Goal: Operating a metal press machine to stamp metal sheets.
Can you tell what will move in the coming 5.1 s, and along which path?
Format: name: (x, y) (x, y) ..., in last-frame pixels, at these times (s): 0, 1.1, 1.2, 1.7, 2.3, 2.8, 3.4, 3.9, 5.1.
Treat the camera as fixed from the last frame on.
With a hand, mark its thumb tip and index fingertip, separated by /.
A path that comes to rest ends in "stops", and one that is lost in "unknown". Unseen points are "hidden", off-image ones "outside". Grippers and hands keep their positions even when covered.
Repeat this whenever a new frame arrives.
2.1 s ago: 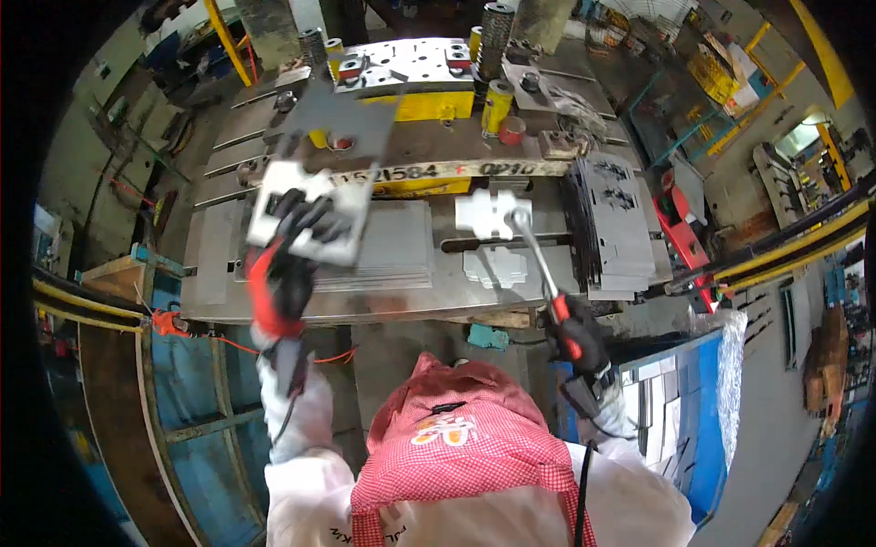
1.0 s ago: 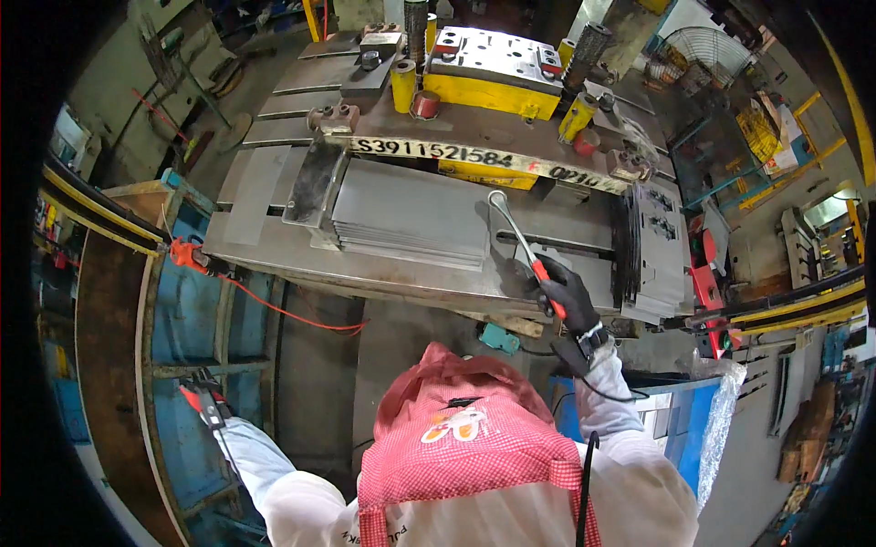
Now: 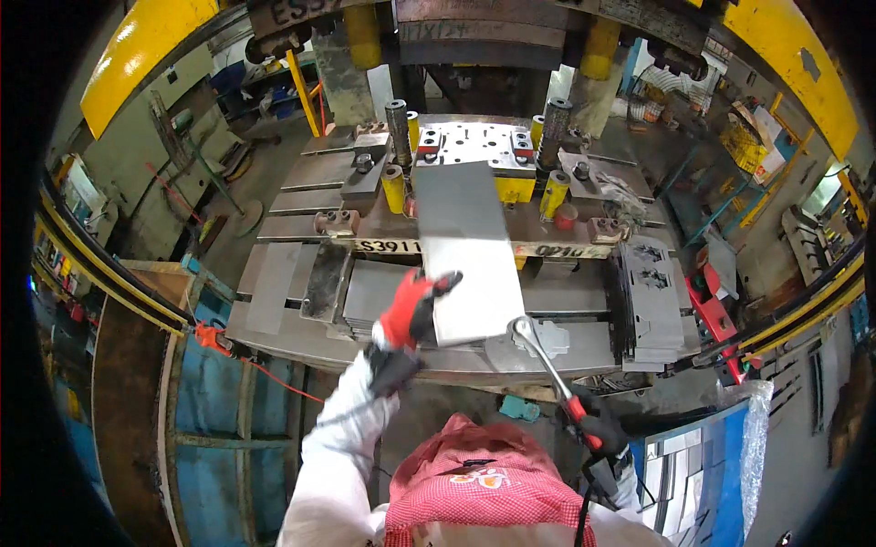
red-handled magnetic pickup tool: (558, 382) (547, 281) (548, 282) (552, 282) (547, 281) (542, 284) (544, 268) (539, 188) (573, 373)
rectangular metal sheet: (468, 252) (478, 178) (480, 178) (483, 179) (474, 177) (477, 208) (474, 183) (472, 184) (483, 157)
stamped metal blank: hidden hidden hidden hidden hidden hidden hidden (485, 125) (541, 339)
left hand: (442, 295)/(451, 277) (452, 216)/(462, 218) (452, 212)/(469, 216) (456, 210)/(470, 212) (445, 207)/(463, 208) (441, 210)/(458, 210) (446, 210)/(459, 215) (441, 210)/(457, 211) (445, 177)/(461, 180)
right hand: (579, 423)/(561, 391) (574, 310)/(552, 296) (574, 310)/(552, 296) (576, 310)/(554, 299) (573, 310)/(553, 297) (567, 310)/(549, 294) (564, 285)/(548, 272) (560, 214)/(546, 201) (585, 399)/(574, 384)

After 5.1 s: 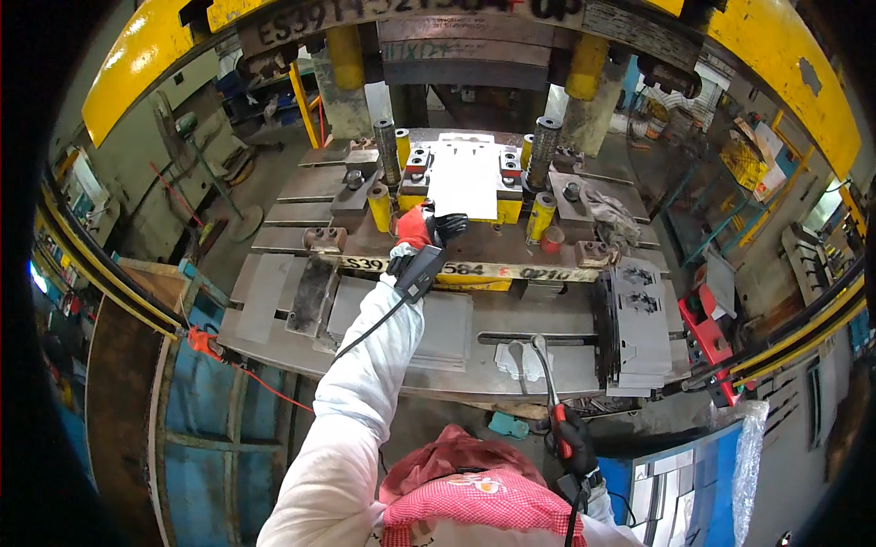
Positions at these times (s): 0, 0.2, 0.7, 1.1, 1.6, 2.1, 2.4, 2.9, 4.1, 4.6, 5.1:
red-handled magnetic pickup tool: (553, 397) (550, 382) (536, 399) (516, 414) (515, 432) (515, 427) (508, 434) (507, 431) (576, 347) (584, 389) (508, 382)
rectangular metal sheet: (464, 179) (457, 179) (459, 185) (459, 185) (459, 185) (459, 185) (459, 185) (459, 185) (459, 185) (452, 241) (448, 331)
stamped metal blank: hidden hidden hidden hidden hidden hidden hidden hidden (534, 275) (522, 360) (522, 360)
left hand: (431, 198)/(447, 201) (428, 202)/(443, 204) (379, 265)/(387, 260) (300, 370)/(285, 348) (309, 374)/(299, 349) (309, 373)/(297, 349) (309, 373)/(297, 348) (308, 372)/(297, 345) (444, 209)/(458, 203) (397, 243)/(398, 231) (423, 243)/(433, 236)
right hand: (564, 424)/(554, 407) (560, 412)/(548, 393) (551, 427)/(535, 412) (529, 442)/(513, 433) (525, 461)/(510, 452) (525, 456)/(514, 443) (520, 465)/(508, 453) (518, 461)/(505, 453) (577, 381)/(569, 358) (576, 422)/(577, 396) (529, 423)/(519, 382)

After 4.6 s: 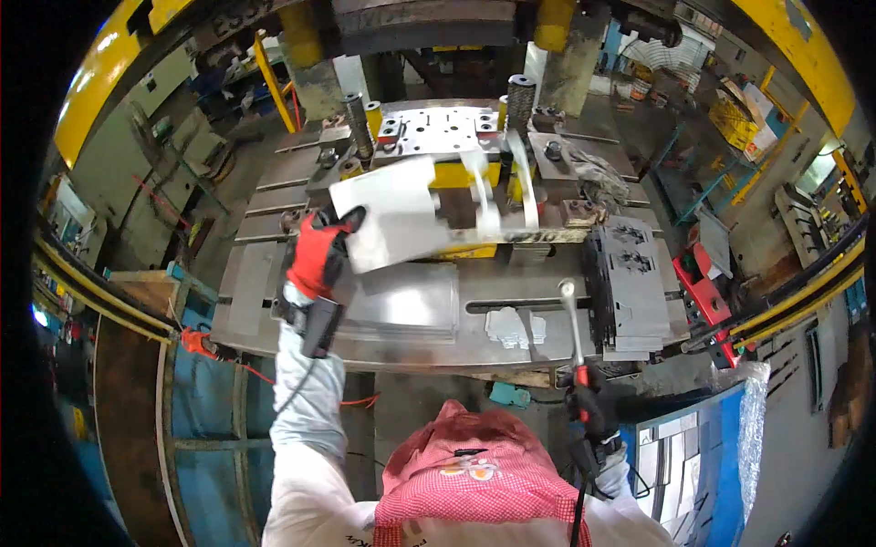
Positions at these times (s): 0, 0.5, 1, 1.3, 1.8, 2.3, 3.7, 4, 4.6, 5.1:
red-handled magnetic pickup tool: (579, 356) (497, 352) (476, 192) (478, 190) (505, 217) (537, 395) (547, 408) (548, 415) (534, 318) (480, 143)
rectangular metal sheet: (424, 208) (426, 302) (426, 169) (426, 165) (427, 166) (428, 163) (427, 162) (438, 199) (432, 165) (431, 164)
left hand: (370, 217)/(371, 204) (399, 214)/(409, 206) (396, 230)/(419, 228) (418, 208)/(449, 207) (421, 202)/(451, 204) (424, 202)/(451, 204) (421, 201)/(449, 202) (421, 201)/(451, 201) (421, 201)/(447, 201) (418, 204)/(438, 205)
right hand: (573, 391)/(573, 363) (521, 395)/(510, 352) (494, 207)/(481, 207) (482, 211)/(479, 203) (520, 249)/(504, 245) (544, 425)/(531, 417) (556, 435)/(542, 425) (552, 442)/(538, 432) (546, 358)/(533, 331) (495, 166)/(484, 159)

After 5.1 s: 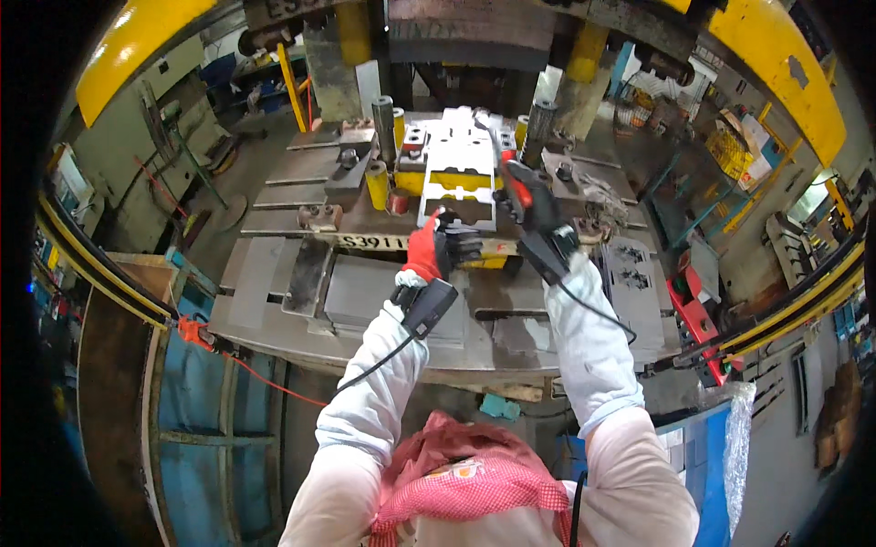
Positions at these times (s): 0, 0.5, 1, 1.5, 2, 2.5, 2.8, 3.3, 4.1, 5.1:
red-handled magnetic pickup tool: (504, 160) (556, 380) (557, 374) (574, 386) (563, 368) (505, 313) (516, 376) (542, 301) (525, 274) (527, 269)
rectangular metal sheet: (458, 175) (346, 238) hidden hidden hidden hidden hidden hidden hidden hidden
rectangular metal sheet: (367, 294) (367, 294) (367, 294) (367, 294) (367, 294) (396, 297) (400, 317) (471, 191) (455, 177) (455, 176)
stamped metal blank: (468, 123) (524, 330) (517, 334) (533, 343) (532, 341) (517, 339) stops
left hand: (439, 212)/(457, 215) (312, 312)/(323, 286) (118, 385)/(118, 386) (526, 358)/(538, 310) (526, 364)/(536, 325) (440, 373)/(442, 350) (420, 363)/(421, 350) (437, 237)/(444, 224) (424, 207)/(441, 211) (436, 203)/(451, 206)
right hand: (517, 183)/(505, 175) (568, 402)/(557, 386) (567, 397)/(558, 385) (580, 413)/(570, 399) (570, 396)/(558, 380) (524, 337)/(508, 318) (541, 410)/(523, 380) (562, 337)/(542, 318) (553, 293)/(531, 288) (559, 290)/(534, 289)

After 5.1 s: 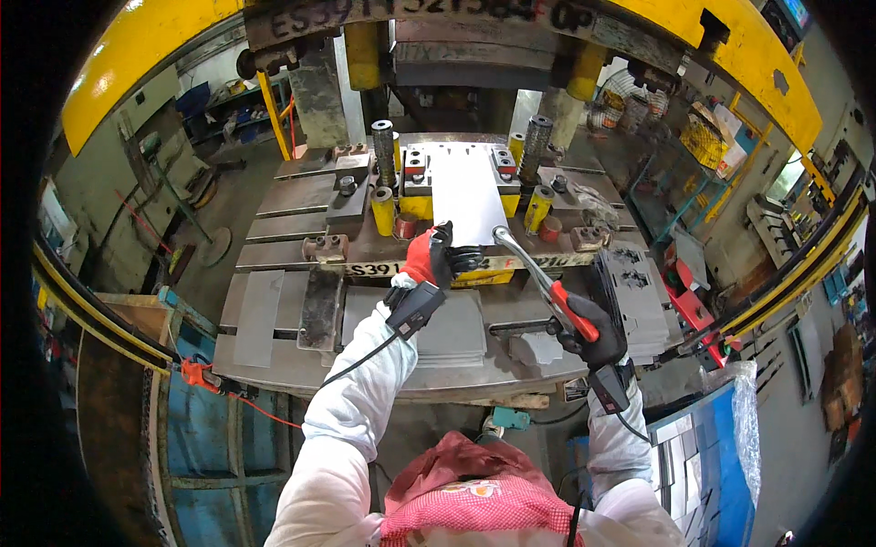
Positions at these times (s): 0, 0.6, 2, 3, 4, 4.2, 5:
red-handled magnetic pickup tool: (545, 282) (550, 288) (587, 304) (566, 383) (543, 402) stops
rectangular metal sheet: (465, 197) (474, 221) (465, 206) (457, 179) stops
stamped metal blank: hidden hidden (533, 235) (536, 347) stops
left hand: (444, 224)/(457, 226) (436, 233)/(445, 233) (433, 227)/(447, 235) (431, 193)/(448, 202) (315, 399)/(296, 373) stops
right hand: (579, 298)/(552, 300) (570, 303)/(546, 300) (593, 328)/(575, 312) (585, 405)/(569, 398) (560, 428)/(539, 428) (563, 433)/(538, 439) (557, 433)/(537, 429)

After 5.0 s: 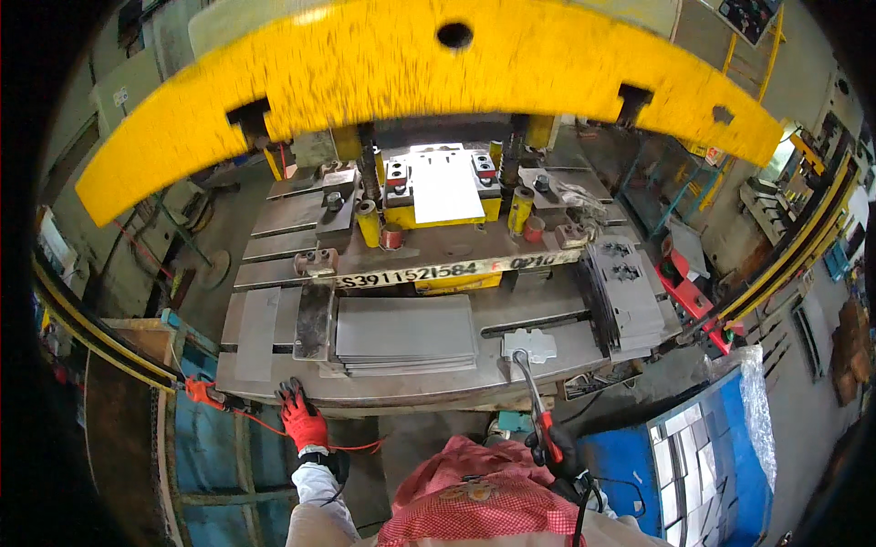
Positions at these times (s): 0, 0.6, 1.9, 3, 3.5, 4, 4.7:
red-handled magnetic pickup tool: (538, 405) (537, 409) (575, 369) (529, 364) (500, 217) (490, 215) (564, 403)
rectangular metal sheet: (445, 187) (445, 187) (445, 187) (455, 333) (450, 208) (444, 207) (449, 201)
stamped metal blank: hidden hidden (532, 323) (529, 345) stops
left hand: (312, 409)/(294, 385) (313, 408)/(296, 383) (436, 239)/(442, 226) (419, 262)/(423, 260) (400, 243)/(433, 241) (432, 238)/(458, 237) (435, 237)/(458, 236)
right hand: (555, 430)/(537, 427) (556, 434)/(535, 431) (591, 397)/(578, 380) (557, 401)/(533, 365) (520, 235)/(503, 233) (507, 227)/(492, 222) (582, 430)/(563, 422)

